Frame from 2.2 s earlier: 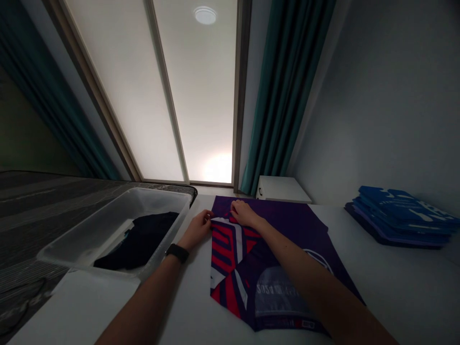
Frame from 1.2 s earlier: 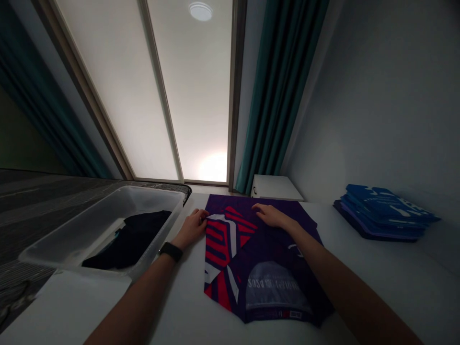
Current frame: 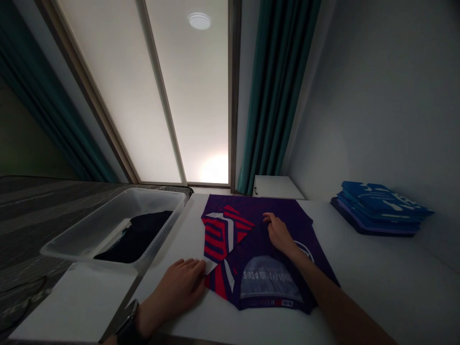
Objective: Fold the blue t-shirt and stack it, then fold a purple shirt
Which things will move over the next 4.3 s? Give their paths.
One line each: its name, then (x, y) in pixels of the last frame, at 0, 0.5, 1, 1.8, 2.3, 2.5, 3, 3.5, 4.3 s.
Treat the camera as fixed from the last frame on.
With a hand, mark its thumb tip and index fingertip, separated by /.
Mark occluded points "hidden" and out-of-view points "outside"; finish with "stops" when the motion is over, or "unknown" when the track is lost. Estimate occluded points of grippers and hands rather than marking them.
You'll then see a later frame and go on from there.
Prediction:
left hand: (205, 278)/(203, 281) (202, 275)/(202, 279) (202, 247)/(205, 247) (205, 225)/(208, 216) (205, 214)/(203, 219) (204, 215)/(204, 215) (224, 233)/(223, 218) (223, 235)/(221, 220) (247, 277)/(252, 245)
right hand: (271, 225)/(262, 215) (267, 227)/(257, 220) (263, 228)/(255, 224) (244, 249)/(238, 234) (244, 250)/(238, 234) (245, 251)/(238, 234) (242, 230)/(233, 218) (224, 219)/(224, 208) (279, 270)/(274, 245)

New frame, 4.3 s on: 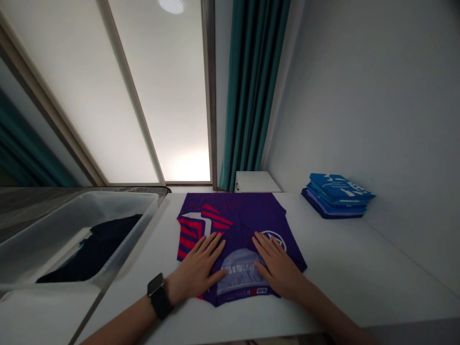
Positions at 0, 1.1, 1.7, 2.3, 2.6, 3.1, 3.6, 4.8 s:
left hand: (225, 274)/(229, 242) (190, 289)/(201, 258) (183, 284)/(191, 267) (207, 303)/(207, 301) (219, 307)/(216, 308) (213, 304)/(215, 311) (208, 303)/(213, 306) (226, 286)/(228, 253)
right hand: (255, 262)/(251, 239) (255, 277)/(252, 250) (303, 255)/(294, 242) (290, 268)/(284, 261) (286, 289)/(282, 293) (286, 293)/(281, 295) (285, 293)/(281, 297) (254, 273)/(255, 245)

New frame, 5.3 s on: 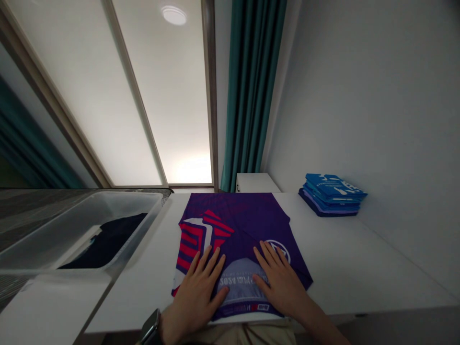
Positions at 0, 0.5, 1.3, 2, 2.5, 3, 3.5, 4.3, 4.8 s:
purple t-shirt with red and white pattern: (237, 241) (237, 242) (238, 242) (236, 226) (236, 226) (236, 243) (235, 247) stops
left hand: (225, 288)/(227, 257) (216, 323)/(216, 313) (213, 294)/(213, 302) (216, 225)/(214, 227) (218, 245)/(220, 228) (213, 279)/(219, 253) (205, 252)/(207, 232) (209, 239)/(211, 221) (211, 225)/(212, 213)
right hand: (254, 275)/(253, 248) (272, 282)/(267, 284) (285, 296)/(281, 298) (257, 226)/(255, 226) (255, 237)/(252, 223) (262, 265)/(254, 244) (264, 246)/(261, 230) (261, 236)/(260, 222) (245, 219)/(244, 209)

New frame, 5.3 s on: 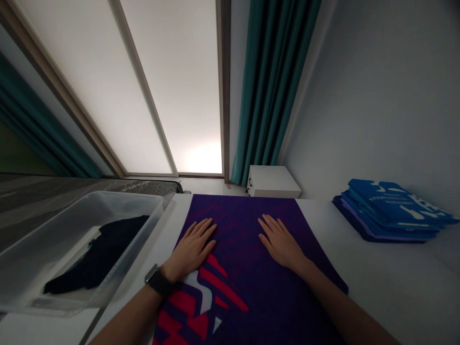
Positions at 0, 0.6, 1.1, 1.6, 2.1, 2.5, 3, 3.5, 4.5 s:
purple t-shirt with red and white pattern: (244, 269) (246, 260) (246, 260) (246, 260) (246, 260) (246, 260) (245, 257) stops
left hand: (214, 241)/(217, 226) (213, 214)/(216, 204) (201, 197)/(201, 194) (199, 197)/(203, 194) (199, 195)/(203, 193) (197, 195)/(198, 196) (195, 193)/(197, 195) (201, 192)/(202, 196) (201, 189)/(200, 191)
right hand: (259, 235)/(258, 220) (259, 235)/(257, 220) (259, 235)/(257, 220) (220, 213)/(217, 206) (208, 210)/(205, 202) (208, 209)/(205, 202) (208, 211)/(205, 203) (208, 210)/(205, 203) (215, 208)/(207, 207)

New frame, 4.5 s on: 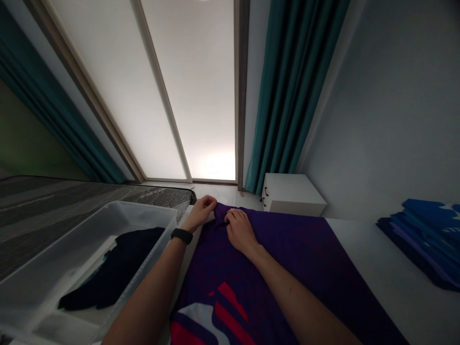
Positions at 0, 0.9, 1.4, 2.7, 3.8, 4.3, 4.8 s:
left hand: (217, 202)/(216, 205) (219, 214)/(221, 213) (203, 217)/(209, 214) (223, 228)/(221, 232) (229, 229)/(221, 231) (229, 229)/(222, 231) (231, 235)/(226, 232)
right hand: (232, 225)/(224, 223) (234, 207)/(231, 206) (225, 236)/(220, 235) (288, 225)/(280, 219) (318, 243)/(315, 245) (320, 223)/(319, 226) (319, 227)/(318, 229)

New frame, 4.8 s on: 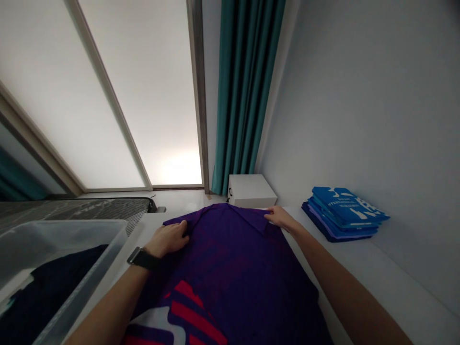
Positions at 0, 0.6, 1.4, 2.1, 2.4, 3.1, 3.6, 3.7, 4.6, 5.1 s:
purple t-shirt with red and white pattern: (227, 279) (226, 277) (229, 277) (228, 284) (231, 285) stops
left hand: (189, 237)/(185, 235) (169, 208)/(171, 207) (160, 206)/(160, 214) (160, 231)/(160, 230) (156, 234)/(157, 233) (155, 244)/(156, 241) stops
right hand: (265, 216)/(264, 218) (270, 193)/(269, 191) (280, 205)/(277, 205) (280, 221)/(277, 217) (283, 224)/(279, 218) (283, 231)/(278, 223) (285, 229)/(279, 221) (285, 229)/(280, 221) (286, 231)/(280, 225) (286, 233)/(280, 227)

